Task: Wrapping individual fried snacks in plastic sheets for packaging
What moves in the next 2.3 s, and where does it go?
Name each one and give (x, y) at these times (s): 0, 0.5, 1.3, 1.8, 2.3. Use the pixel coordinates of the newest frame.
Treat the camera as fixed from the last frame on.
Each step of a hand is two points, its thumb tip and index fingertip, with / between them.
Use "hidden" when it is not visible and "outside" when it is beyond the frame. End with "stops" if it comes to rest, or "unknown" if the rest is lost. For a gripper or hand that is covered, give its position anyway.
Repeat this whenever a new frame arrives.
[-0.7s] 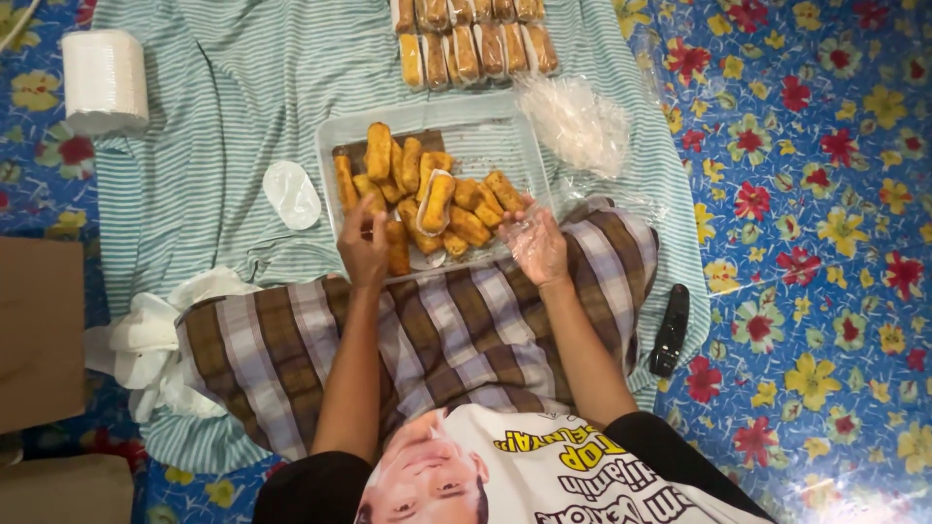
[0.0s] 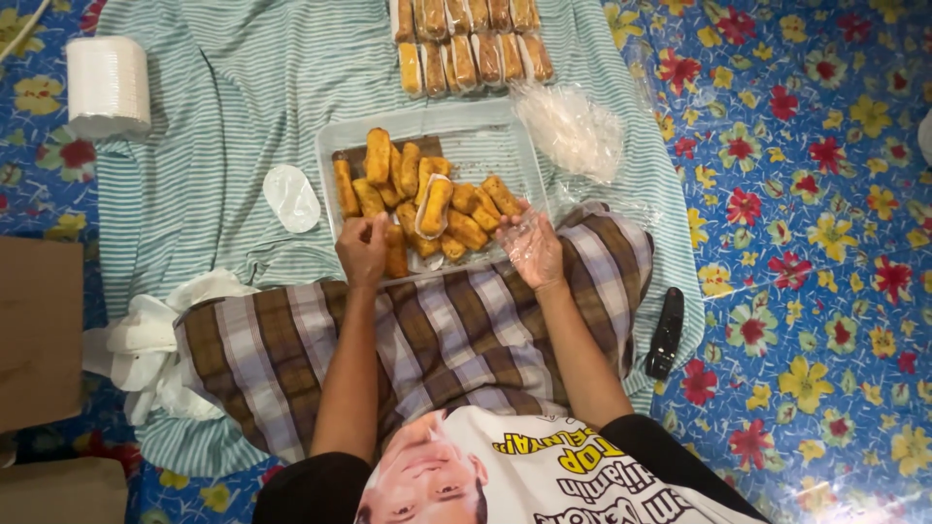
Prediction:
left hand: (387, 214)/(380, 215) (382, 214)/(377, 212) (445, 214)/(403, 193) (447, 223)/(420, 200) (441, 216)/(426, 197)

